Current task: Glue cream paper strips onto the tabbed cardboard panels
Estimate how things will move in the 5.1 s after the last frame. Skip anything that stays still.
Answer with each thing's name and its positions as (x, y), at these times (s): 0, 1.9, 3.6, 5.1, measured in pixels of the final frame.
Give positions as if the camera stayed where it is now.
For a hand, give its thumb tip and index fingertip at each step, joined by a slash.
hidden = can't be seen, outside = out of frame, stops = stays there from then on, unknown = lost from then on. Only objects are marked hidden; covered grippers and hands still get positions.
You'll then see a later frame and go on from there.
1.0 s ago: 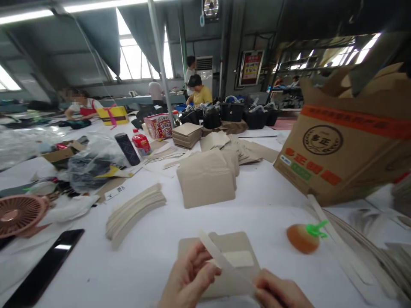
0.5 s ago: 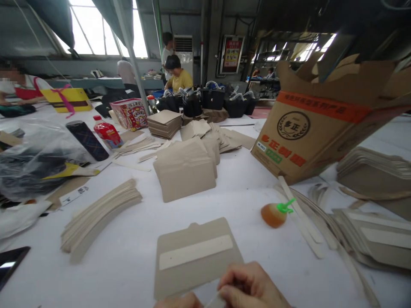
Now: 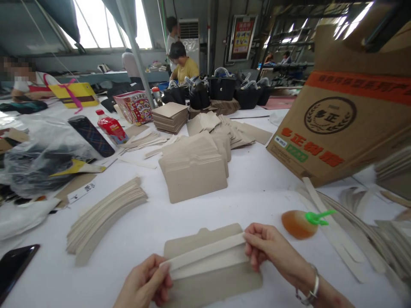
narrow cream paper strip: (205, 252) (203, 239) (202, 239) (200, 242)
left hand: (170, 261)/(168, 280) (173, 242)/(165, 260) (170, 247)/(165, 248) (139, 225)/(142, 213)
right hand: (242, 233)/(247, 244) (237, 229)/(244, 239) (243, 230)/(239, 226) (239, 208)/(236, 196)

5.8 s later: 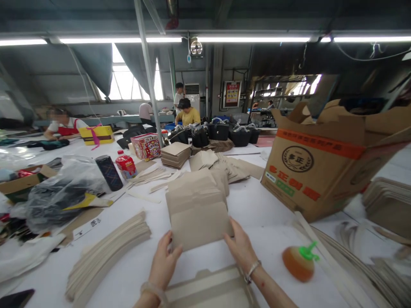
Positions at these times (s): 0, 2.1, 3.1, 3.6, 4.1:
tabbed cardboard panel: (201, 226) outside (221, 293) outside outside
amber glue bottle with green nozzle: (298, 263) (298, 263) (298, 263) (304, 263) (346, 301)
left hand: (179, 241)/(172, 232) outside unknown
right hand: (227, 230)/(227, 218) (247, 285)/(257, 302) (256, 289)/(264, 299) (295, 274)/(309, 250) (344, 305)/(325, 265)

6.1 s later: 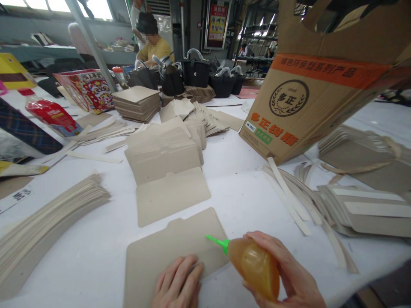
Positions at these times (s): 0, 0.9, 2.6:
amber glue bottle with green nozzle: (253, 265) (248, 260) (167, 296)
left hand: (190, 280)/(199, 265) (190, 279)/(198, 265) outside/(166, 302)
right hand: (251, 279)/(255, 243) (246, 270)/(249, 237) (171, 304)/(183, 252)

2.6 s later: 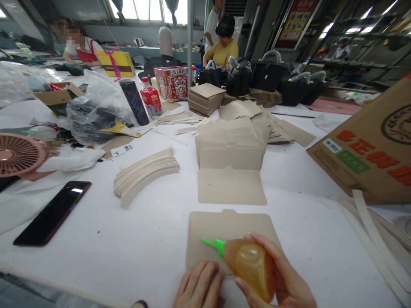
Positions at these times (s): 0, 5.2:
amber glue bottle with green nozzle: (249, 266) (381, 238)
left hand: (212, 288)/(220, 273) (163, 188)/(166, 188)
right hand: (244, 275)/(253, 239) (217, 230)/(213, 226)

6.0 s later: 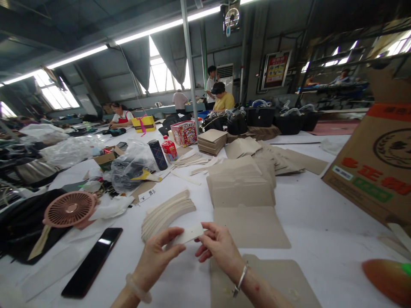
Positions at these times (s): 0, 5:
wide cream paper strip with holes: (187, 235) (256, 288)
right hand: (196, 234)/(194, 230) (309, 292)/outside

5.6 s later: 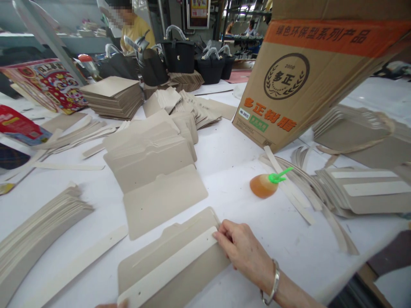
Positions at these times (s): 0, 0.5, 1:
wide cream paper strip with holes: (170, 267) (177, 262) (179, 263)

